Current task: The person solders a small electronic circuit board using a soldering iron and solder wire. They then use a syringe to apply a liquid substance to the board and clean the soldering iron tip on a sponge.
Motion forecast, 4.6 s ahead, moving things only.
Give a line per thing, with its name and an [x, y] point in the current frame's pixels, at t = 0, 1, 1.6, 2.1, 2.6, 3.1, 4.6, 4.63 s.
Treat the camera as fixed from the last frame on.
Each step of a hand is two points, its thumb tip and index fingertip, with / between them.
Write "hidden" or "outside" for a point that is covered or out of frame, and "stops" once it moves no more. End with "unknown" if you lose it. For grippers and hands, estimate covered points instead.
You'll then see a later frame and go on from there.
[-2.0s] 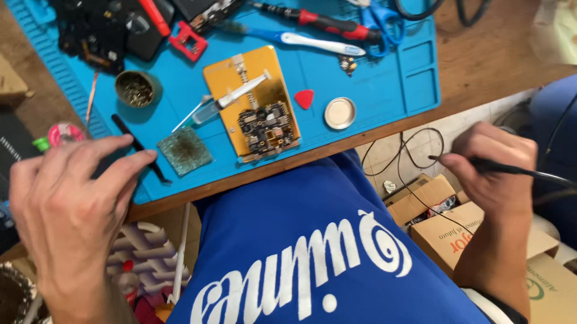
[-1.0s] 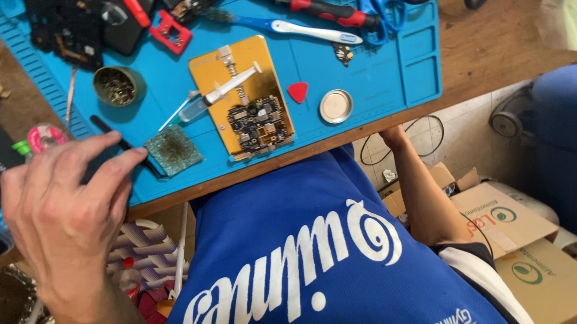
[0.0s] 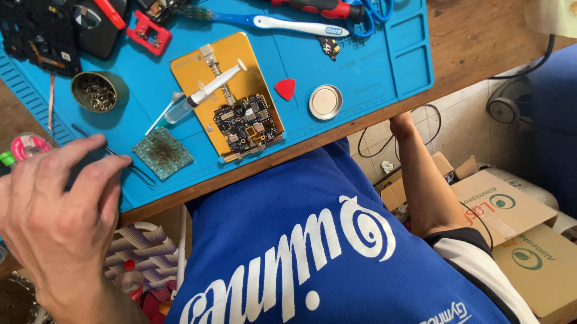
black curved tweezers: [114, 155] [114, 155] [114, 155] [114, 155] [119, 178] [149, 175] [140, 188] [141, 188]
clear syringe with green needle hub: [199, 96] [199, 96] [199, 96] [199, 96] [199, 96] [199, 96] outside outside
left hand: [125, 155]/[124, 164] [112, 165]/[129, 154] [112, 172]/[130, 154] [114, 166]/[126, 160] [75, 210]/[84, 196] [108, 209]/[108, 191] [74, 245]/[77, 233] [75, 244]/[77, 232]
right hand: [385, 95]/[385, 93] [411, 83]/[414, 80] [412, 88]/[408, 87] [356, 123]/[353, 122] [359, 133]/[354, 133] [330, 191]/[338, 191] [162, 10]/outside [159, 11]/outside

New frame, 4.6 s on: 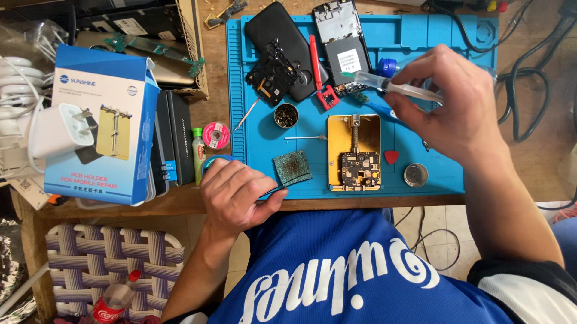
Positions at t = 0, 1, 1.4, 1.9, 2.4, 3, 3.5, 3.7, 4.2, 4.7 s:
black curved tweezers: [278, 188] [277, 185] [277, 184] [279, 184] [279, 183] [280, 183] [292, 179] [298, 181] [316, 183] [316, 180]
clear syringe with green needle hub: [393, 86] [336, 51] [329, 57] [327, 59] [328, 59] [355, 67] [435, 196] [432, 205] [431, 207] [426, 205]
left hand: [286, 194]/[272, 191] [284, 191]/[270, 187] [285, 190]/[271, 187] [286, 189]/[273, 186] [287, 189]/[273, 185] [288, 188]/[275, 185] [303, 182]/[287, 178] [308, 183]/[299, 174] [317, 184]/[317, 173] [317, 181]/[317, 171]
right hand: [389, 96]/[403, 85] [337, 60]/[340, 47] [327, 62]/[332, 55] [325, 65]/[330, 61] [330, 65]/[334, 60] [354, 73]/[361, 65] [444, 198]/[451, 189] [438, 203]/[442, 198] [433, 201]/[442, 200] [426, 200]/[437, 197]

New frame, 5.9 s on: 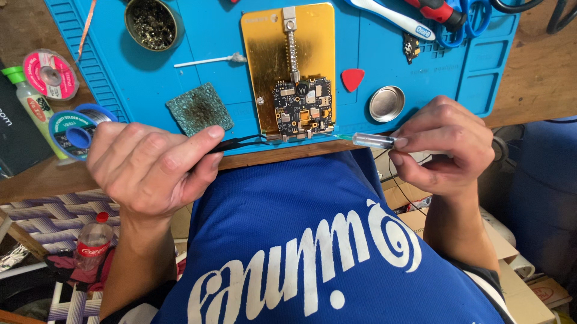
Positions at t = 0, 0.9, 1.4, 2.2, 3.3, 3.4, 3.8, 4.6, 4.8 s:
black curved tweezers: [224, 146] [142, 215] [145, 210] hidden [114, 96] stops
clear syringe with green needle hub: [393, 143] [298, 116] [275, 119] [346, 107] [339, 130] [343, 125] [387, 105] [421, 74] [414, 73]
white cotton swab: [208, 61] [208, 61] [208, 61] [222, 67] [227, 152] [226, 151] [176, 105] [128, 101] [132, 102]
left hand: [215, 156]/[221, 133] [131, 227]/[148, 202] [141, 220]/[152, 200] [204, 80]/[198, 71] [211, 150]/[224, 136] [215, 148]/[223, 138] [179, 111]/[166, 121] [122, 137]/[99, 128] [122, 106]/[108, 112]
right hand: [390, 149]/[402, 147] [300, 129]/[314, 118] [278, 132]/[294, 119] [356, 119]/[370, 107] [346, 146]/[365, 133] [347, 140]/[371, 131] [387, 122]/[416, 115] [430, 79]/[439, 82] [428, 75]/[434, 81]

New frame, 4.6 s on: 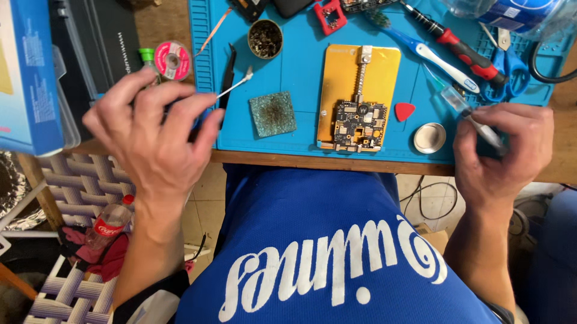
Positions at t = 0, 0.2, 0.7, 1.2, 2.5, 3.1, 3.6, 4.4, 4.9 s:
black curved tweezers: [226, 83] [226, 83] [226, 83] [233, 76] [237, 109] [265, 146] [272, 138] stops
white cotton swab: [233, 87] [235, 88] [244, 96] stops
left hand: [228, 110]/[209, 102] [231, 89]/[221, 90] [246, 79]/[224, 75] [231, 67]/[226, 76] [247, 107]/[251, 103] [282, 151]/[278, 139] [276, 135]/[280, 130] stops
right hand: [474, 119]/[483, 122] [472, 116]/[478, 120] [468, 116]/[481, 114] [463, 114]/[476, 114] [466, 111]/[476, 111] stops

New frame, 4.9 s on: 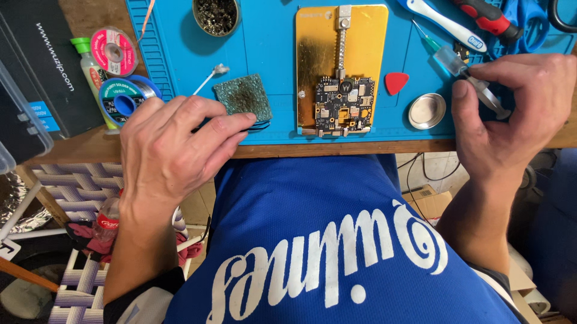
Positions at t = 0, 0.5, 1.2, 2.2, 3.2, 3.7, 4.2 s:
black curved tweezers: [245, 129] [246, 128] [306, 139] [345, 135] stops
clear syringe with green needle hub: [463, 72] [463, 74] [468, 75] [474, 74] stops
left hand: [246, 124]/[251, 122] [248, 123]/[251, 122] [308, 131]/[313, 127] [346, 130]/[349, 125] [344, 131]/[348, 123] [345, 131]/[349, 125] [349, 135]/[349, 127]

